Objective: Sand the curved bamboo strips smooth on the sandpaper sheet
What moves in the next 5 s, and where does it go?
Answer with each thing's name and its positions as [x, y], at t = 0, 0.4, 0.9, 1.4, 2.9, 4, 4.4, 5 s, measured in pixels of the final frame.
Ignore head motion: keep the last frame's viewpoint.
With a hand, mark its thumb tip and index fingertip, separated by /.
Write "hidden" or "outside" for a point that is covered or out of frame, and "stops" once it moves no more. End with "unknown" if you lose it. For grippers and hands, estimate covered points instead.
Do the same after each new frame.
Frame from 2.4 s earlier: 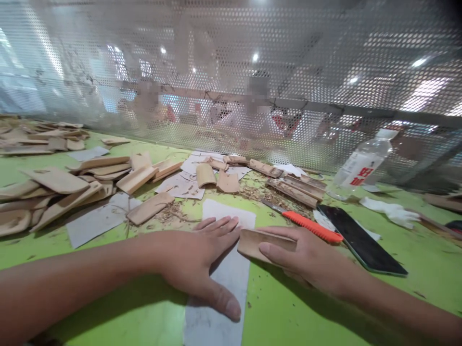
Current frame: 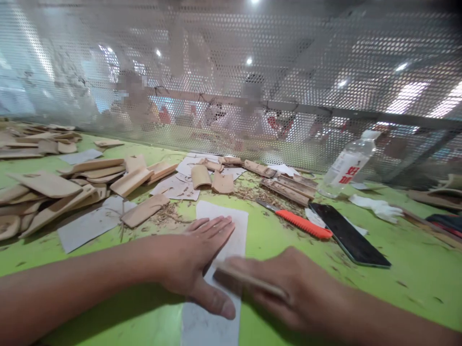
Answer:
curved bamboo strip: [250, 283] [252, 286] [261, 270] [268, 227] [268, 295] [267, 232] [268, 233] [262, 225]
left hand: [231, 321]/[231, 226] [232, 324]/[232, 228] [233, 325]/[230, 226] [241, 322]/[229, 223] [229, 328]/[231, 227] [232, 326]/[231, 225] stops
right hand: [244, 281]/[227, 274] [245, 273]/[234, 277] [253, 254]/[269, 277] [267, 222]/[277, 249] [271, 286]/[265, 295] [268, 218]/[285, 241] [267, 219]/[282, 241] [260, 221]/[276, 240]

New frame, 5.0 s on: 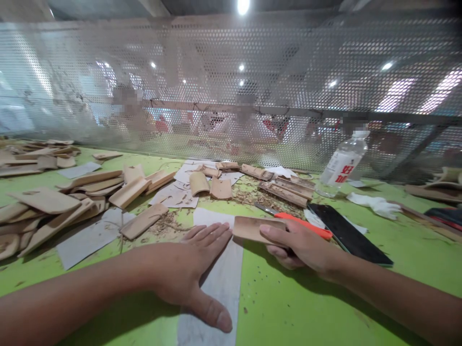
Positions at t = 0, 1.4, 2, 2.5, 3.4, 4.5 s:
curved bamboo strip: [261, 231] [260, 230] [259, 235] [259, 232] [253, 236] [258, 228]
long white sandpaper sheet: [216, 277] [216, 277] [216, 277] [213, 281] [234, 277] [237, 276]
left hand: [236, 338]/[228, 229] [242, 238]/[234, 239] [247, 244]/[239, 253] [223, 287]/[225, 221] [229, 313]/[229, 219] [230, 313]/[226, 215]
right hand: [258, 227]/[275, 245] [262, 226]/[274, 252] [260, 228]/[263, 242] [257, 227]/[246, 233] [248, 242]/[233, 229] [251, 239]/[233, 232]

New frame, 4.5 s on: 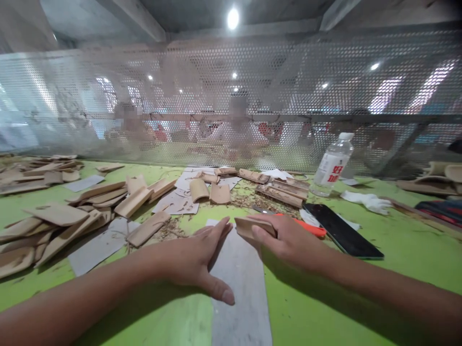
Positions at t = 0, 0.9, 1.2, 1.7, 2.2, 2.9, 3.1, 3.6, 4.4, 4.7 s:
curved bamboo strip: [256, 230] [253, 232] [254, 233] [257, 236] [253, 229] [250, 231] [247, 242] [246, 251] [255, 236] [258, 237]
left hand: [233, 311]/[226, 219] [246, 260]/[246, 240] [246, 248]/[243, 251] [239, 241]/[240, 249] unknown
right hand: [249, 241]/[233, 235] [253, 226]/[256, 245] [253, 226]/[254, 250] [257, 227]/[272, 256] [254, 222]/[266, 247] [248, 250]/[235, 240] [247, 255]/[233, 248] [248, 262]/[239, 262] [252, 260]/[241, 260] [254, 257]/[246, 260]

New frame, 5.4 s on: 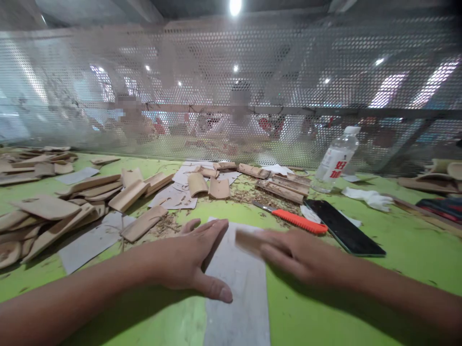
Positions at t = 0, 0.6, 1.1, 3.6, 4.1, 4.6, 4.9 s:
curved bamboo strip: [258, 245] [259, 229] [251, 239] [266, 216] [273, 209] stops
long white sandpaper sheet: [235, 275] [235, 275] [235, 275] [235, 275] [222, 260] [210, 248] [218, 223]
right hand: [260, 258]/[253, 261] [260, 221]/[268, 247] [255, 235]/[260, 256] [261, 217]/[261, 230] [272, 204]/[287, 224] [270, 208]/[288, 226] [270, 208]/[286, 226]

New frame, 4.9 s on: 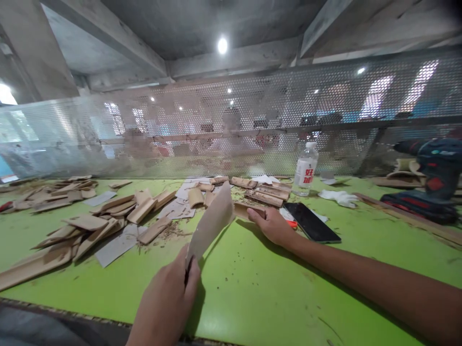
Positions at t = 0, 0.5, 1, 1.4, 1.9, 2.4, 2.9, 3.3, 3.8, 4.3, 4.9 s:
curved bamboo strip: [250, 211] [251, 211] [250, 212] [249, 213] [248, 211] [240, 214] [244, 230] [242, 237] [241, 234] [245, 237] [247, 242]
long white sandpaper sheet: [211, 224] [212, 216] [204, 210] [207, 220] [197, 226] [215, 255] [216, 262] stops
left hand: [194, 259]/[198, 259] [191, 265]/[192, 244] [187, 265]/[189, 240] [187, 268]/[190, 248] [187, 265]/[186, 243] [197, 282]/[197, 266] [239, 218]/[231, 230] [236, 228]/[230, 241] [235, 232]/[230, 242] [236, 243]/[230, 247] [240, 250]/[228, 244]
right hand: [247, 209]/[262, 223] [248, 208]/[261, 223] [247, 209]/[262, 223] [247, 210]/[259, 224] [255, 199]/[267, 221] [249, 200]/[260, 227] [238, 234]/[242, 252] [233, 247]/[239, 259] [236, 246]/[235, 254] [240, 244]/[231, 245] [245, 241]/[232, 236]

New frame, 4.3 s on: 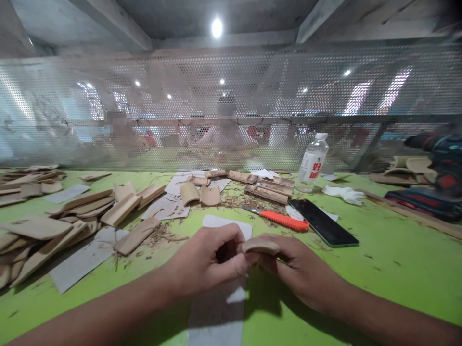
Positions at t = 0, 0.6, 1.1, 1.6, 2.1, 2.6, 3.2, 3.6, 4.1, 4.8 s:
curved bamboo strip: [261, 248] [263, 255] [256, 248] [262, 250] [261, 230] [257, 243] [257, 253] [253, 268] [248, 282] [254, 241]
left hand: [250, 258]/[241, 262] [259, 269]/[239, 260] [245, 254]/[230, 261] [251, 246]/[226, 253] [252, 271]/[235, 227] [250, 282]/[236, 232] [249, 282]/[236, 235] [244, 283]/[232, 230] [244, 283]/[232, 231] [246, 234]/[235, 255]
right hand: [254, 256]/[240, 258] [257, 251]/[240, 245] [255, 248]/[246, 247] [257, 246]/[273, 276] [257, 237]/[255, 236] [256, 254]/[248, 257] [256, 265]/[247, 267] [256, 274]/[236, 260] [260, 276]/[232, 254] [247, 262]/[245, 272]

